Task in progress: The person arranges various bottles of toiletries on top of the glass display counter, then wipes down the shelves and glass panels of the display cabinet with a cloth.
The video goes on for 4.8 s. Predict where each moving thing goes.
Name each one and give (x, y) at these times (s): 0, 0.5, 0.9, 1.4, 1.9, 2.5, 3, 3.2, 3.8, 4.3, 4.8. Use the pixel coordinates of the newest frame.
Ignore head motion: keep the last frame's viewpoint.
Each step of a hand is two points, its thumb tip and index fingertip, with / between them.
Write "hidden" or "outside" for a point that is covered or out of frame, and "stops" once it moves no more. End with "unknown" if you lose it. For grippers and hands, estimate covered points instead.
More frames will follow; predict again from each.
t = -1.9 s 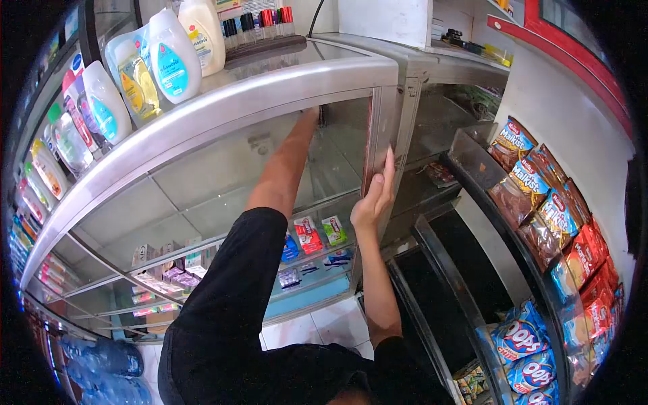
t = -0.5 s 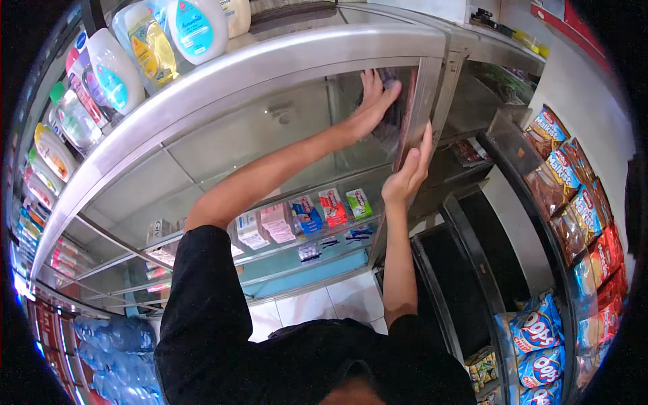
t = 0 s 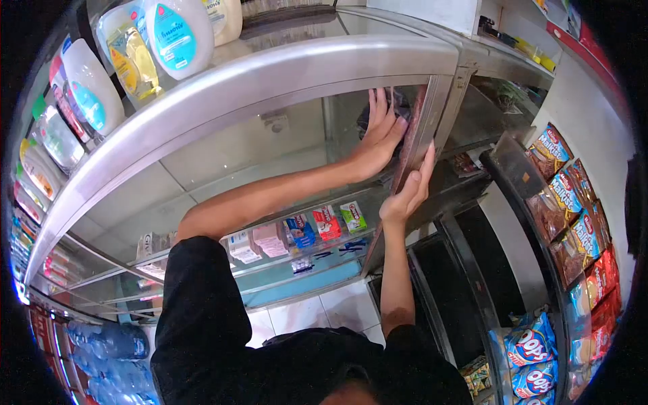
dark striped cloth: (385, 113) (380, 109) (350, 94) (341, 99) (365, 127) (390, 159) (396, 114) (374, 112) (333, 97) (378, 132) (204, 244)
left hand: (402, 119)/(386, 85) (362, 61)/(367, 59) (344, 62)/(334, 62) (335, 71)/(321, 71) (363, 109)/(360, 112) (397, 143)/(395, 150) (390, 106)/(396, 81) (372, 103)/(372, 83) (326, 84)/(324, 81) (372, 114)/(372, 113) (197, 260)/(167, 213)
right hand: (419, 171)/(431, 142) (419, 171)/(431, 143) (420, 171)/(428, 145) (418, 171)/(430, 142) (418, 170)/(430, 142) (427, 177)/(429, 142) (426, 175)/(429, 143) (424, 174)/(429, 145) (422, 174)/(428, 144) (418, 171)/(427, 143) (215, 232)/(218, 205)

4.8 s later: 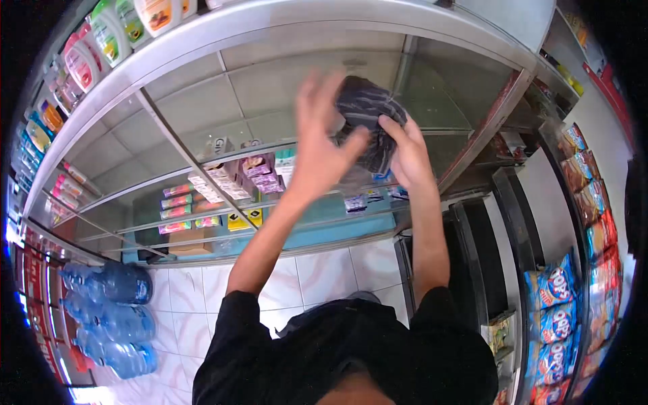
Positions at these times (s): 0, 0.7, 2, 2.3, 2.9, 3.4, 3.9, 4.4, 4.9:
dark striped cloth: (367, 122) (379, 163) (324, 123) (335, 120) (417, 106) (336, 123) (427, 101) (437, 113) (322, 101)
left hand: (370, 129)/(348, 80) (357, 165)/(351, 135) (284, 110)/(274, 94) (167, 157)/(164, 146) (179, 126)/(175, 121) stops
right hand: (382, 114)/(375, 98) (405, 146)/(403, 133) (317, 110)/(317, 90) (318, 115)/(318, 97) (415, 107)/(411, 97) (333, 128)/(319, 117) (422, 90)/(422, 84) (434, 101)/(437, 94) (308, 117)/(297, 100)

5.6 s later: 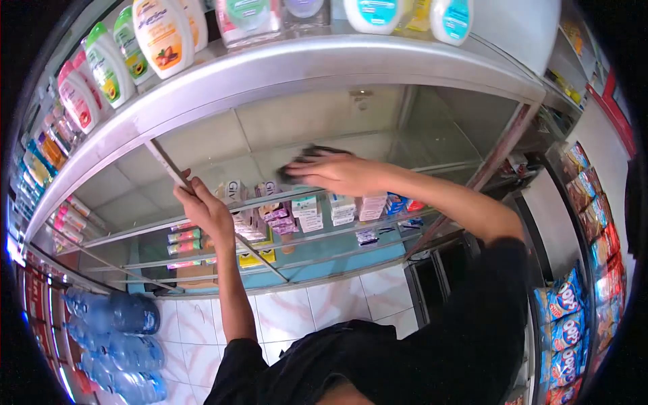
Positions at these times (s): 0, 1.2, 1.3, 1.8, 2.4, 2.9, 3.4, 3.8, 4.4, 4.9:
dark striped cloth: (312, 164) (233, 188) (231, 189) (243, 182) (348, 192) (431, 159) (426, 145) (440, 126) (479, 167) (455, 130)
left hand: (192, 179)/(189, 172) (184, 190)/(189, 169) (179, 193)/(189, 169) (186, 191)/(195, 176) (189, 189)/(192, 177) stops
right hand: (311, 180)/(297, 169) (236, 204)/(222, 200) (238, 197)/(223, 196) (250, 186)/(234, 181) (350, 175)/(339, 165) (417, 148)/(420, 132) (424, 119)/(419, 115) (427, 112)/(426, 102) (465, 154)/(460, 145) (451, 124)/(445, 114)

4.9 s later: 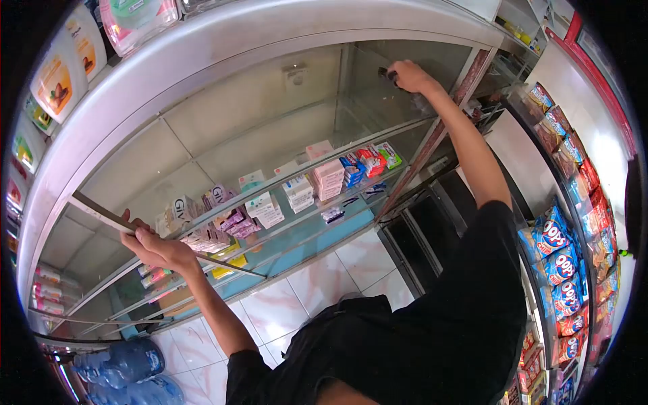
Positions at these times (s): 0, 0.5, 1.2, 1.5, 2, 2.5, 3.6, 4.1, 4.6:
dark striped cloth: (403, 86) (407, 92) (421, 147) (419, 173) (428, 198) (416, 202) (412, 213) (409, 214) (455, 120)
left hand: (136, 231)/(127, 212) (136, 230)/(126, 211) (374, 117)/(375, 105) (375, 75)/(381, 74) (381, 70)/(381, 72) (377, 73)/(378, 73) (383, 73)/(380, 70) (389, 74)/(379, 72) (390, 94)/(380, 94)
right hand: (397, 80)/(389, 71) (404, 87)/(395, 81) (409, 140)/(410, 128) (408, 169)/(409, 157) (420, 185)/(419, 178) (409, 192)/(407, 184) (404, 204)/(402, 198) (402, 206)/(401, 200) (454, 103)/(450, 91)

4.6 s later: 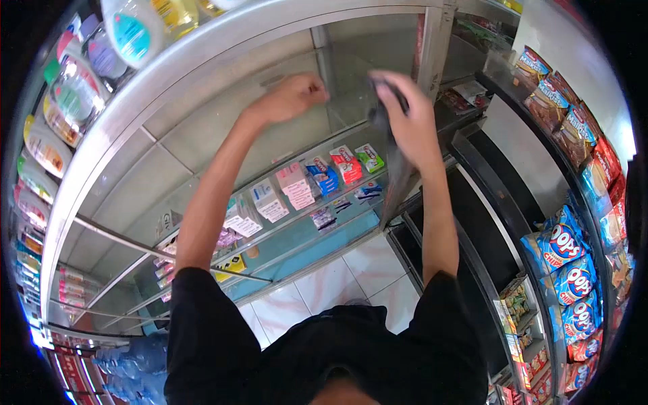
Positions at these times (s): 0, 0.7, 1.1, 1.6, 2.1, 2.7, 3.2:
dark striped cloth: (390, 109) (359, 79) (355, 74) (340, 80) (335, 84) (343, 76) (349, 72)
left hand: (326, 96)/(319, 98) (276, 285)/(276, 291) (282, 302)/(284, 300) (271, 289)/(270, 282) (147, 267)/(144, 269) (170, 197)/(159, 183) (176, 189)/(167, 180)
right hand: (384, 89)/(378, 77) (355, 72)/(350, 67) (351, 70)/(350, 67) (339, 80)/(336, 76) (332, 85)/(329, 77) (345, 77)/(341, 75) (355, 75)/(352, 69)

